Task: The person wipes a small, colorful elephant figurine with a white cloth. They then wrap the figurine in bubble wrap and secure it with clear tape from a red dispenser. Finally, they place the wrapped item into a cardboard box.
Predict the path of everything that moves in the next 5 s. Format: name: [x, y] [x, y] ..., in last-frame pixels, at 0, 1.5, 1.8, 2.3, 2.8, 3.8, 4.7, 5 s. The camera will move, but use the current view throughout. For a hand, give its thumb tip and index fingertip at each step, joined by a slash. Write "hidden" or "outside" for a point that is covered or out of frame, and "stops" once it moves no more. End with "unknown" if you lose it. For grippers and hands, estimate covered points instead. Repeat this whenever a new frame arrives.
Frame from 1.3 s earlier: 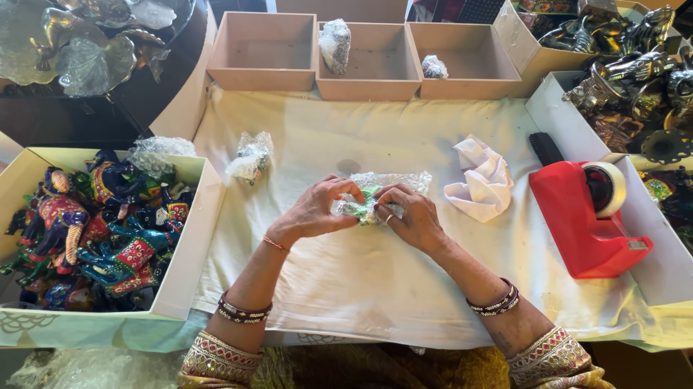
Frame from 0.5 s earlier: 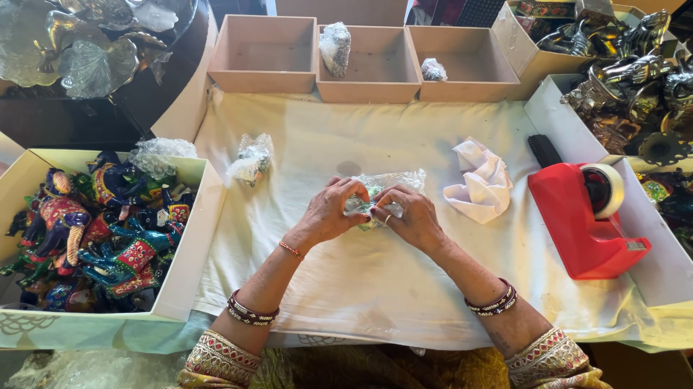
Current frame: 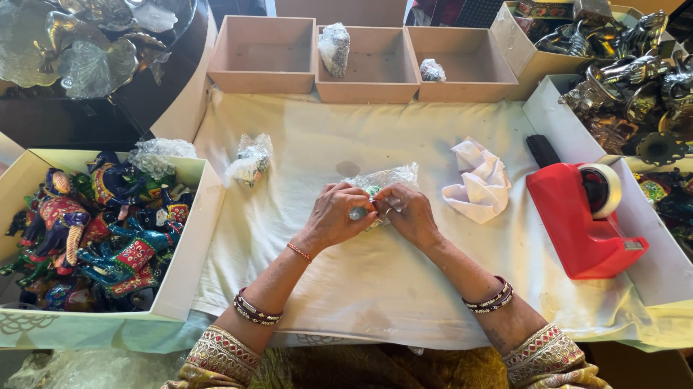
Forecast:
small green elephant figurine: [369, 203] [369, 212] [369, 210] [356, 208] [364, 211] [358, 210] [368, 206] [369, 207]
clear bubble wrap sheet: [380, 190] [368, 197] [369, 195] [359, 202] [365, 202] [360, 203] [373, 196] [374, 197]
left hand: [374, 219]/[371, 214] [372, 212]/[374, 208] [373, 211]/[361, 196] [341, 184]/[336, 174] [361, 199]/[359, 193] [358, 203]/[326, 170] [374, 208]/[364, 166] [374, 208]/[365, 166]
right hand: [380, 202]/[380, 197] [386, 198]/[381, 192] [377, 210]/[371, 194] [375, 207]/[366, 201] [373, 208]/[378, 189] [375, 209]/[373, 200] [399, 185]/[406, 178] [396, 179]/[417, 169]

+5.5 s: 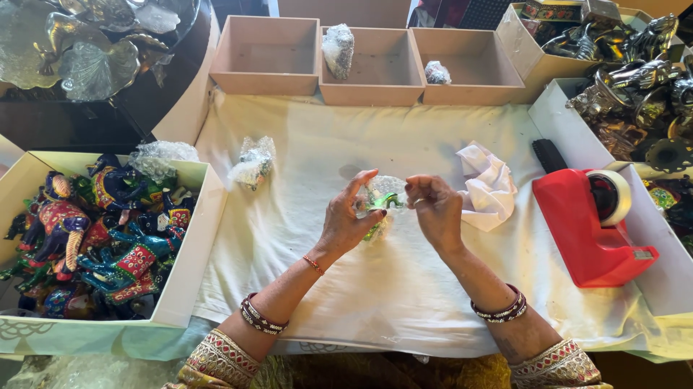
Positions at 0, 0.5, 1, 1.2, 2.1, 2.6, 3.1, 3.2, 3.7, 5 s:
clear bubble wrap sheet: [380, 201] [373, 201] [375, 199] [376, 199] [373, 206] stops
left hand: [383, 213]/[375, 169] [382, 210]/[363, 187] [381, 213]/[380, 202] [381, 215]/[381, 206] [374, 208]/[379, 178] [374, 205]/[377, 195] [372, 204]/[373, 195] [373, 204]/[375, 195] [376, 215]/[379, 200] [375, 216]/[379, 202]
right hand: [410, 187]/[408, 184] [391, 201]/[393, 197] [386, 208]/[388, 201] [386, 210]/[395, 194] [390, 207]/[383, 196] [391, 203]/[388, 197] [378, 222]/[380, 197] [380, 216]/[384, 200] [391, 207]/[391, 201] [402, 202]/[401, 194]

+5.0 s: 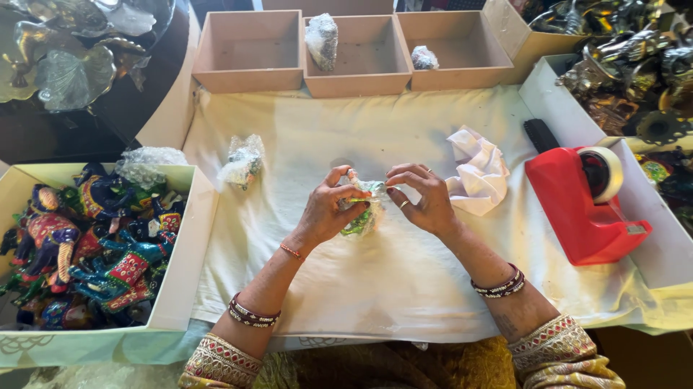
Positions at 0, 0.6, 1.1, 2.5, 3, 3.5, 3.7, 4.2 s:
strip of clear tape: hidden hidden [629, 208] [627, 216] [626, 227] stops
right hand: [390, 192]/[389, 184] [474, 181]/[475, 179] [642, 202]/[649, 201] [638, 224]/[647, 219] [631, 232]/[632, 231] stops

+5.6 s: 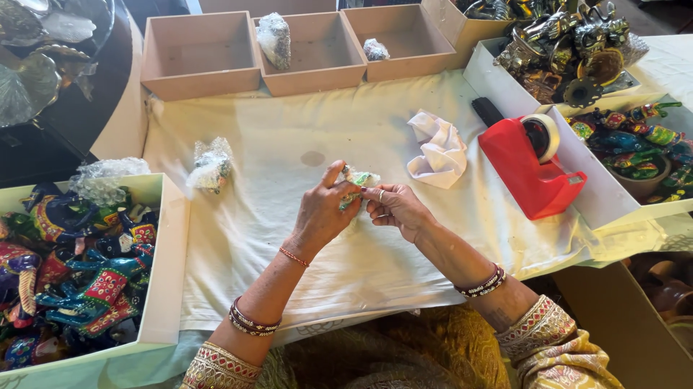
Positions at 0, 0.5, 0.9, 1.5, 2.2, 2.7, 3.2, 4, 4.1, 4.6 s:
small green elephant figurine: [351, 189] [353, 190] [349, 189] [347, 201] [340, 187] [343, 185] [344, 170] [365, 174] [365, 174] [365, 204]
clear bubble wrap sheet: [354, 185] [356, 187] [352, 186] [349, 197] [341, 183] [344, 183] [343, 168] [364, 172] [365, 172] [364, 202]
left hand: [358, 201]/[357, 190] [357, 202]/[355, 182] [354, 201]/[354, 186] [345, 195]/[345, 181] [335, 181]/[329, 163] [329, 177]/[332, 160] [306, 155]/[335, 157] [321, 162]/[334, 156] [326, 165]/[331, 158] [348, 182]/[357, 171]
right hand: [368, 190]/[370, 199] [367, 191]/[368, 201] [362, 191]/[369, 209] [358, 192]/[364, 212] [377, 165]/[375, 164] [368, 180]/[371, 143] [374, 165]/[374, 149] [396, 171]/[390, 146] [392, 171]/[389, 146] [368, 191]/[362, 161]

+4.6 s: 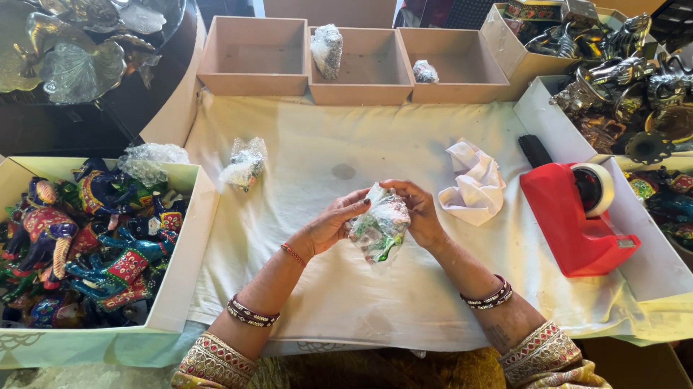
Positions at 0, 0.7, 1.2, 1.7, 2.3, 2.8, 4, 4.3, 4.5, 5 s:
small green elephant figurine: [380, 225] [353, 181] [365, 193] [371, 209] [364, 219] [367, 220] [366, 225] stops
clear bubble wrap sheet: [380, 223] [353, 180] [365, 192] [369, 211] [362, 221] [365, 222] [366, 226] stops
left hand: [366, 201]/[378, 190] [338, 177]/[340, 173] [355, 198]/[353, 174] [369, 206]/[365, 176] [367, 203]/[370, 194] [365, 203]/[366, 197] [369, 210]/[366, 199] stops
right hand: [385, 212]/[385, 182] [395, 185]/[390, 181] [397, 184]/[397, 181] [388, 193]/[388, 188] [382, 201]/[379, 192] [385, 199]/[382, 185] [380, 204]/[375, 196] [387, 202]/[387, 192] [385, 201]/[385, 194] [380, 206]/[376, 202]

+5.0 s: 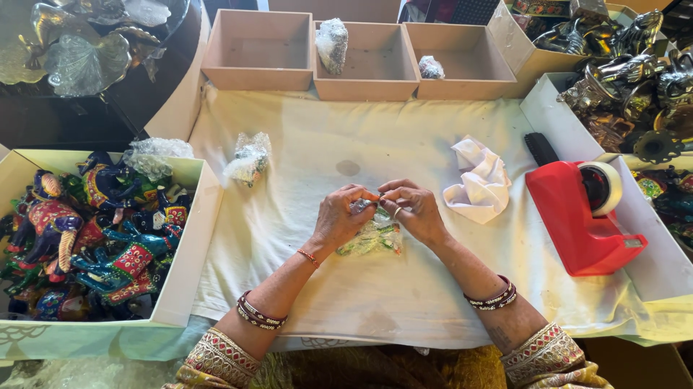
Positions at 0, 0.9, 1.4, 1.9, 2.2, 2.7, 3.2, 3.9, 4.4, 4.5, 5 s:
small green elephant figurine: [372, 225] [375, 212] [374, 213] [374, 214] [370, 211] [369, 214] stops
clear bubble wrap sheet: [372, 226] [375, 214] [374, 215] [374, 214] [370, 211] [369, 214] stops
strip of clear tape: hidden hidden hidden hidden hidden hidden [613, 218] [618, 219] [627, 216] [626, 217] [622, 227]
left hand: [373, 207]/[375, 198] [377, 199]/[369, 188] [379, 202]/[372, 192] [375, 196]/[368, 191] [369, 191]/[362, 184] stops
right hand: [385, 203]/[381, 200] [385, 197]/[386, 185] [385, 200]/[386, 186] [430, 176]/[426, 170] [506, 183]/[501, 181] [673, 251]/[672, 248] [620, 226]/[621, 228] [626, 226]/[622, 227] [635, 224]/[633, 223] [636, 226]/[635, 224] [632, 240]/[634, 232]

